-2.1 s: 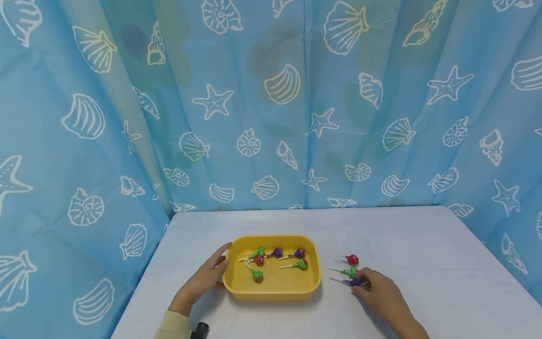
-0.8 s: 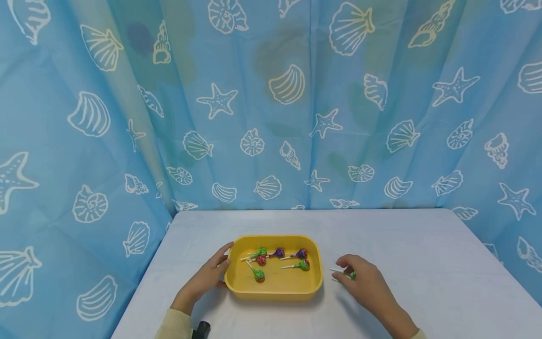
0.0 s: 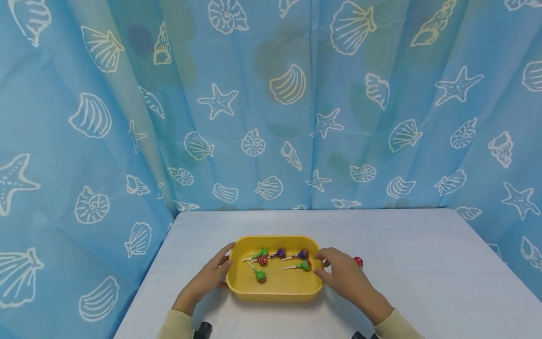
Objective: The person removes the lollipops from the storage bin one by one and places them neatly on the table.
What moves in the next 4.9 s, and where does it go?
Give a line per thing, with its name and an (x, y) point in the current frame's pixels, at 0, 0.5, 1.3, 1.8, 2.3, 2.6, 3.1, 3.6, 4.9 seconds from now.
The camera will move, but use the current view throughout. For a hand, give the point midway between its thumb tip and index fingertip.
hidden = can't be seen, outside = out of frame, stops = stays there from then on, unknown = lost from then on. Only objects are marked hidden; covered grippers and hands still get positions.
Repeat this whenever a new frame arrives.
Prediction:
green lollipop: (304, 266) (304, 266) (301, 266) (302, 271) (300, 268) (302, 262) (303, 260) (308, 263) (326, 269)
right hand: (316, 262) (307, 261) (307, 262) (307, 263) (305, 263) (303, 259) (303, 258) (308, 259) (325, 265)

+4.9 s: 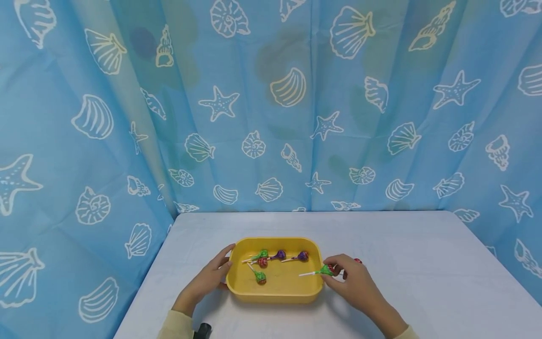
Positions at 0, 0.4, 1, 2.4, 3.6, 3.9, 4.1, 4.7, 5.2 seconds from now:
green lollipop: (325, 270) (334, 273) (349, 279) (362, 299) (360, 298) (353, 299) stops
right hand: (324, 266) (333, 268) (347, 273) (361, 295) (361, 293) (360, 290) (355, 286) (343, 274) (333, 265)

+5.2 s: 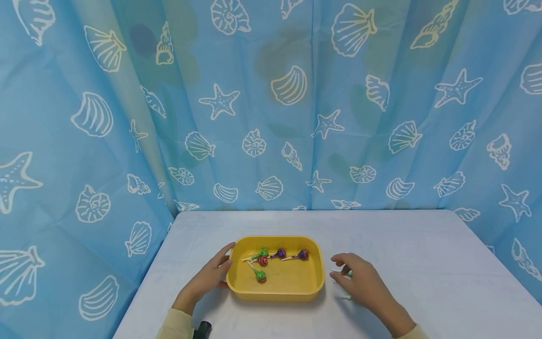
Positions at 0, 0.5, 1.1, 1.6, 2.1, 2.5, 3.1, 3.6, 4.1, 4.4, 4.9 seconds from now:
purple lollipop: (302, 254) (302, 254) (302, 254) (302, 254) (298, 256) (295, 257) (295, 262) (298, 261) (300, 259) (303, 262) (312, 263)
right hand: (333, 263) (322, 258) (308, 254) (300, 252) (304, 251) (306, 256) (305, 259) (299, 260) (299, 258) (302, 259) (312, 261)

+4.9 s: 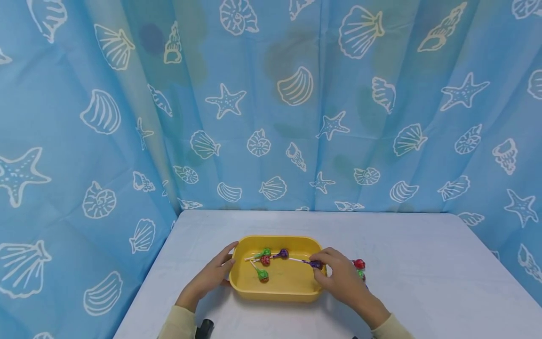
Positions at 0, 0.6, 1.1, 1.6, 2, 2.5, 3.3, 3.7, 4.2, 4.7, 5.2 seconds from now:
purple lollipop: (315, 264) (332, 273) (340, 277) (352, 285) (363, 294) (367, 305) (365, 314) (360, 312) (360, 312) hidden hidden
right hand: (314, 262) (330, 269) (337, 274) (349, 280) (359, 289) (364, 302) (366, 310) (366, 306) (353, 291) (332, 275) (312, 265)

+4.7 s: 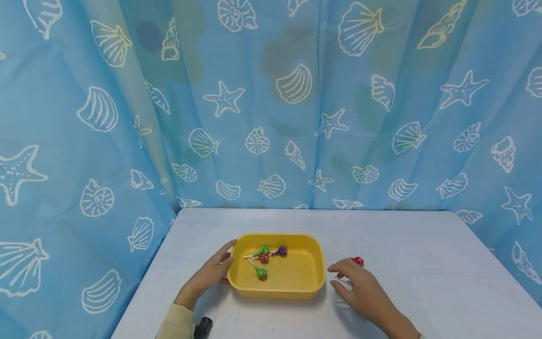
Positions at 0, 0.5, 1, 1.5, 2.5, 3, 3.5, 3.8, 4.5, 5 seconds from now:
purple lollipop: (282, 251) (282, 251) (282, 251) (282, 251) (282, 251) (283, 254) (287, 255) (290, 253) (294, 252) (300, 253)
right hand: (331, 273) (310, 262) (299, 255) (293, 251) (286, 251) (287, 253) (288, 253) (290, 253) (296, 251) (301, 252)

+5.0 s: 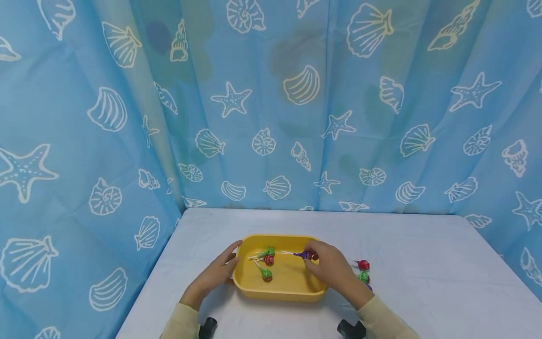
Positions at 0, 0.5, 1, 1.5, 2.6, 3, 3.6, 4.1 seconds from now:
purple lollipop: (306, 255) (312, 257) (323, 257) (336, 258) (361, 261) (375, 265) (392, 271) (395, 277)
right hand: (306, 254) (312, 255) (324, 255) (335, 255) (362, 258) (375, 261) (392, 268) (394, 273)

